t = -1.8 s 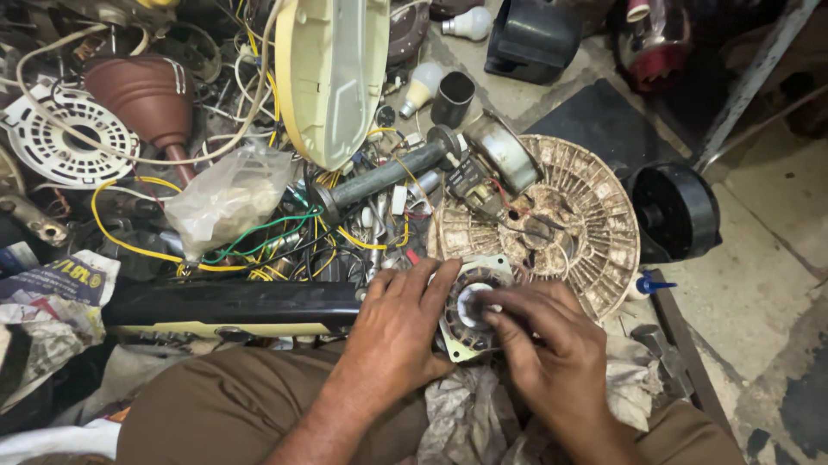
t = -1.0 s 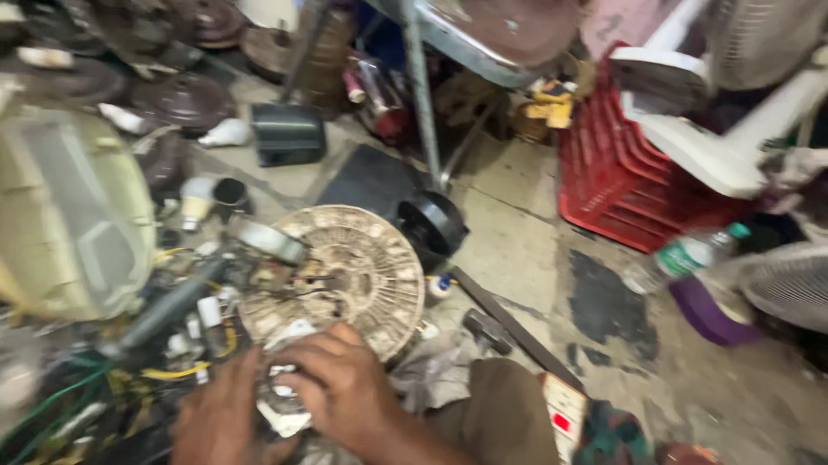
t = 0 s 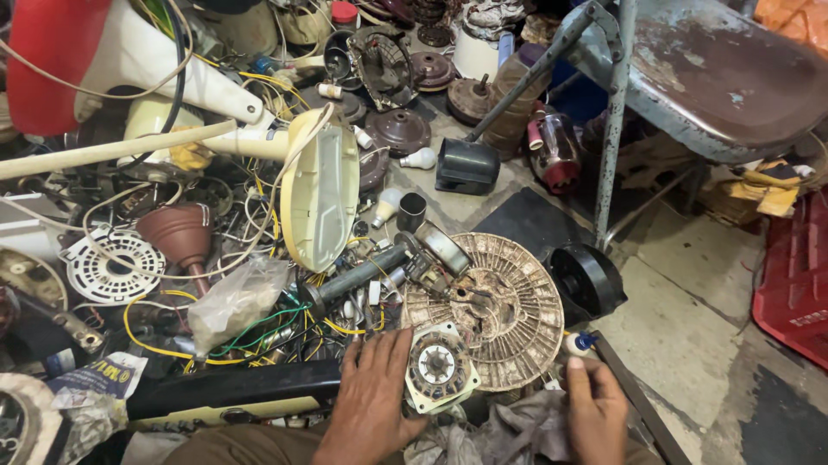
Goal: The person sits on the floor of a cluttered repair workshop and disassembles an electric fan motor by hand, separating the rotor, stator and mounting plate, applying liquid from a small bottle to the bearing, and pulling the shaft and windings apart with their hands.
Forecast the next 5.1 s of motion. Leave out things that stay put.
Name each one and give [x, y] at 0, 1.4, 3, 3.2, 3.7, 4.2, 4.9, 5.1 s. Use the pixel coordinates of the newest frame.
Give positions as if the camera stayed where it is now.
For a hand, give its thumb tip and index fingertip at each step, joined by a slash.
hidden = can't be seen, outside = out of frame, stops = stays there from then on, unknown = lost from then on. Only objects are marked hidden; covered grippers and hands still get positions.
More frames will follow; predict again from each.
grey metal motor end cover with gearbox: [437, 261] [437, 261] [453, 276] [452, 280] [407, 281] [395, 279] [417, 272] [419, 267]
left hand: [423, 421]/[405, 323] [425, 418]/[395, 316] [406, 273]/[427, 261] [407, 279]/[424, 263] [377, 273]/[406, 261] [367, 258]/[402, 241] [385, 249]/[415, 235] [389, 250]/[424, 235]
right hand: [575, 365]/[566, 366] [544, 364]/[575, 336] [569, 399]/[597, 357] [627, 379]/[694, 346] unknown

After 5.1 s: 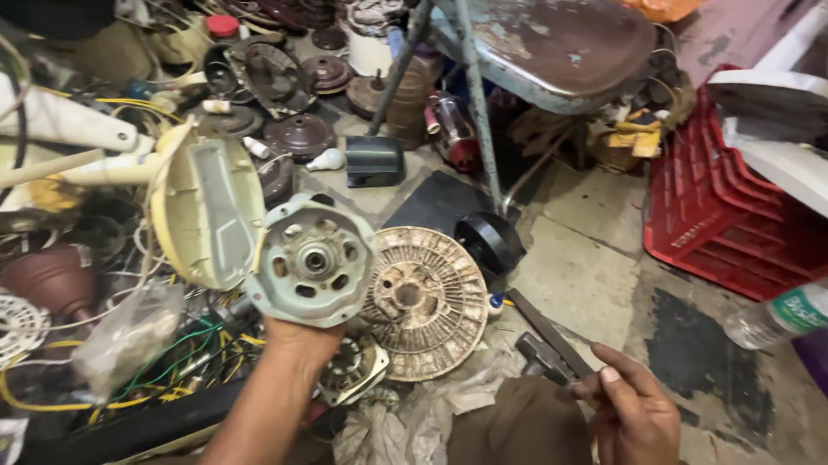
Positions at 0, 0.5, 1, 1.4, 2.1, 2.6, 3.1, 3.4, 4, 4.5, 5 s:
grey metal motor end cover with gearbox: [314, 262] [412, 293] [418, 384] [408, 393] [410, 434] [413, 387] [389, 332] [355, 347] [296, 366] [311, 392] [315, 388]
small white bottle with blue nozzle: [494, 304] [494, 304] [494, 304] [494, 304] [494, 304] [494, 304] [494, 304] [494, 304] [494, 304] [520, 296] [532, 295]
left hand: [279, 251]/[314, 230] [392, 268]/[405, 238] [408, 431]/[377, 333] [415, 455]/[352, 362] [366, 455]/[385, 366] [356, 414]/[321, 319] [409, 422]/[334, 337] [391, 396]/[285, 325] [287, 421]/[262, 345] [241, 381]/[297, 349] [246, 378]/[301, 349]
right hand: [604, 375]/[594, 352] [511, 336]/[479, 329] [454, 361]/[429, 349] [430, 384]/[408, 367] [445, 417]/[449, 359] [443, 413]/[442, 346] [413, 372]/[434, 321] [375, 416]/[411, 339] [436, 382]/[443, 347] [500, 310]/[517, 285] [514, 307]/[531, 289]

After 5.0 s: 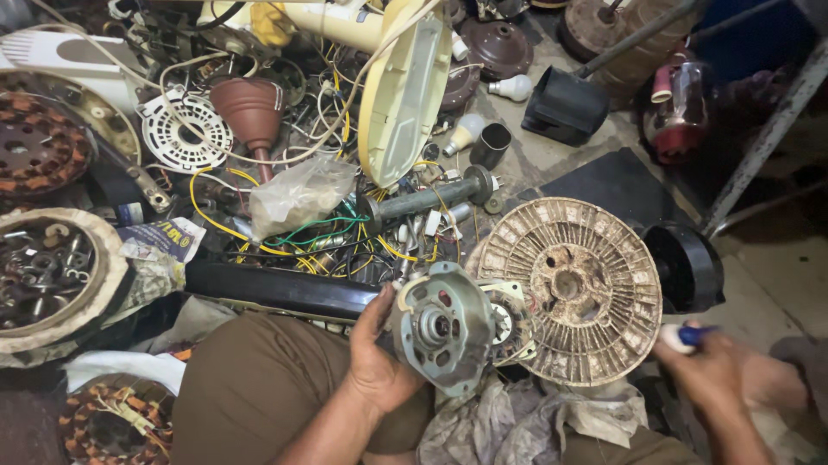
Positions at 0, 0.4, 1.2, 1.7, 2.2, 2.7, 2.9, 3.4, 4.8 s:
grey metal motor end cover with gearbox: [440, 327] [434, 314] [415, 295] [417, 296] [417, 298] [426, 299] [427, 300] [430, 300] [457, 307]
small white bottle with blue nozzle: [681, 338] [629, 335] [551, 307] [548, 308] [549, 306] [509, 299] [494, 296] [497, 294] [545, 284]
left hand: [383, 285]/[439, 282] [369, 285]/[429, 276] [360, 269]/[408, 258] [362, 269]/[413, 260] [363, 270]/[415, 261] [367, 269]/[421, 261] [369, 268]/[424, 259] [371, 268]/[428, 257] [491, 344]/[428, 261]
right hand: [653, 340]/[680, 331] [623, 359]/[645, 313] [578, 337]/[572, 281] [577, 337]/[567, 283] [579, 338]/[573, 280] [542, 323]/[533, 273] [527, 314]/[513, 267] [532, 312]/[521, 266] [485, 372]/[527, 329]

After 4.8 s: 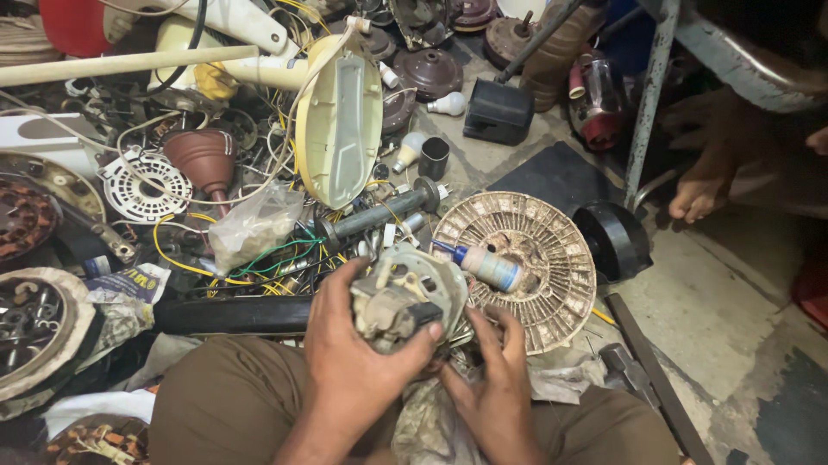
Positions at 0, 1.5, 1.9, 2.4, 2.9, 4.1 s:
grey metal motor end cover with gearbox: [404, 302] [409, 310] [428, 314] [430, 308] [428, 323] [430, 315]
left hand: [431, 327]/[364, 262] [409, 302]/[354, 274] [433, 362]/[400, 280] [445, 367]/[408, 295] [430, 398]/[413, 302] [436, 366]/[403, 271]
right hand: [447, 361]/[475, 314] [477, 317]/[472, 297] [477, 322]/[487, 296] [491, 335]/[492, 301] [468, 353]/[475, 314] [460, 349]/[467, 310]

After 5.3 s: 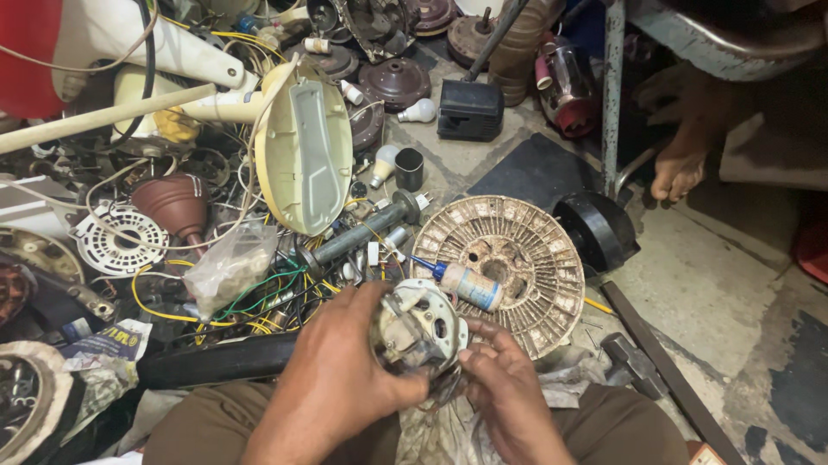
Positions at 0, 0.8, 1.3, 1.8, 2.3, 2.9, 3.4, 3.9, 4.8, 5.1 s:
grey metal motor end cover with gearbox: [414, 329] [404, 333] [411, 324] [412, 325] [407, 325] [547, 295] [447, 321] [418, 314] [408, 318] [404, 318]
small white bottle with blue nozzle: [467, 284] [616, 273] [731, 352] stops
fan motor stator and rotor on square mounting plate: hidden hidden hidden hidden hidden [437, 320] [423, 337] [429, 343] [418, 344] [419, 342]
left hand: [419, 378]/[384, 280] [398, 384]/[374, 284] [404, 374]/[375, 273] [415, 374]/[384, 269] [372, 357]/[349, 289] [451, 366]/[407, 288] [452, 375]/[405, 292] [443, 365]/[373, 285] [419, 359]/[402, 302] [418, 366]/[401, 308]
right hand: [468, 352]/[467, 326] [596, 293]/[633, 270] [696, 341]/[733, 349] [572, 352]/[604, 309] [406, 375]/[421, 274] [533, 330]/[584, 280] [453, 371]/[467, 279] [414, 360]/[431, 265] [461, 355]/[443, 358] [442, 373]/[439, 360]

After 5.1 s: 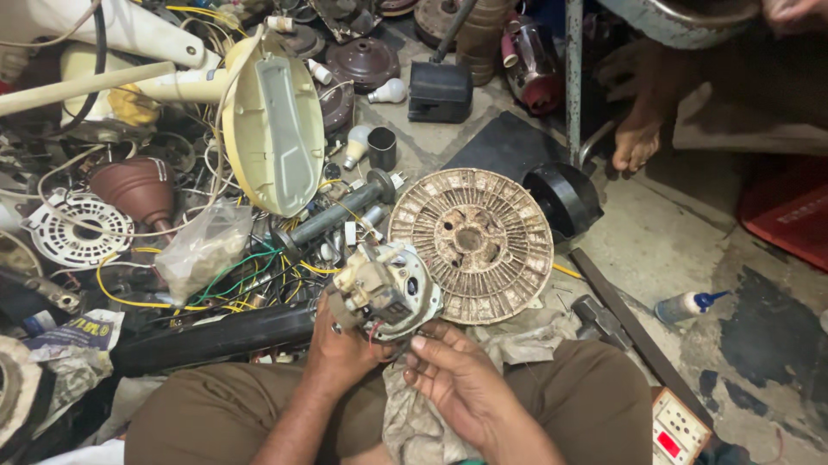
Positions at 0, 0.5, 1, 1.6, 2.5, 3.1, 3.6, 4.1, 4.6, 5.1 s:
grey metal motor end cover with gearbox: [383, 291] [375, 295] [375, 299] [380, 297] [382, 298] [383, 303] [379, 304] [391, 302] [388, 311] [390, 311]
fan motor stator and rotor on square mounting plate: [399, 314] [390, 317] [392, 322] [399, 318] [398, 318] [400, 325] [399, 328] [401, 330] [398, 337] [399, 337]
left hand: [399, 337]/[379, 282] [390, 351]/[366, 295] [392, 348]/[366, 296] [403, 349]/[358, 270] [389, 353]/[363, 258] [389, 358]/[366, 267] [390, 359]/[361, 263] [387, 351]/[368, 264] [380, 348]/[369, 265] [376, 353]/[391, 259]
right hand: [422, 340]/[418, 329] [417, 340]/[395, 347] [429, 339]/[423, 336] [436, 312]/[440, 316] [438, 322]/[441, 314] [434, 332]/[443, 303] [390, 346]/[423, 271] [407, 339]/[424, 268] [439, 305]/[439, 295] [436, 306]/[446, 293]

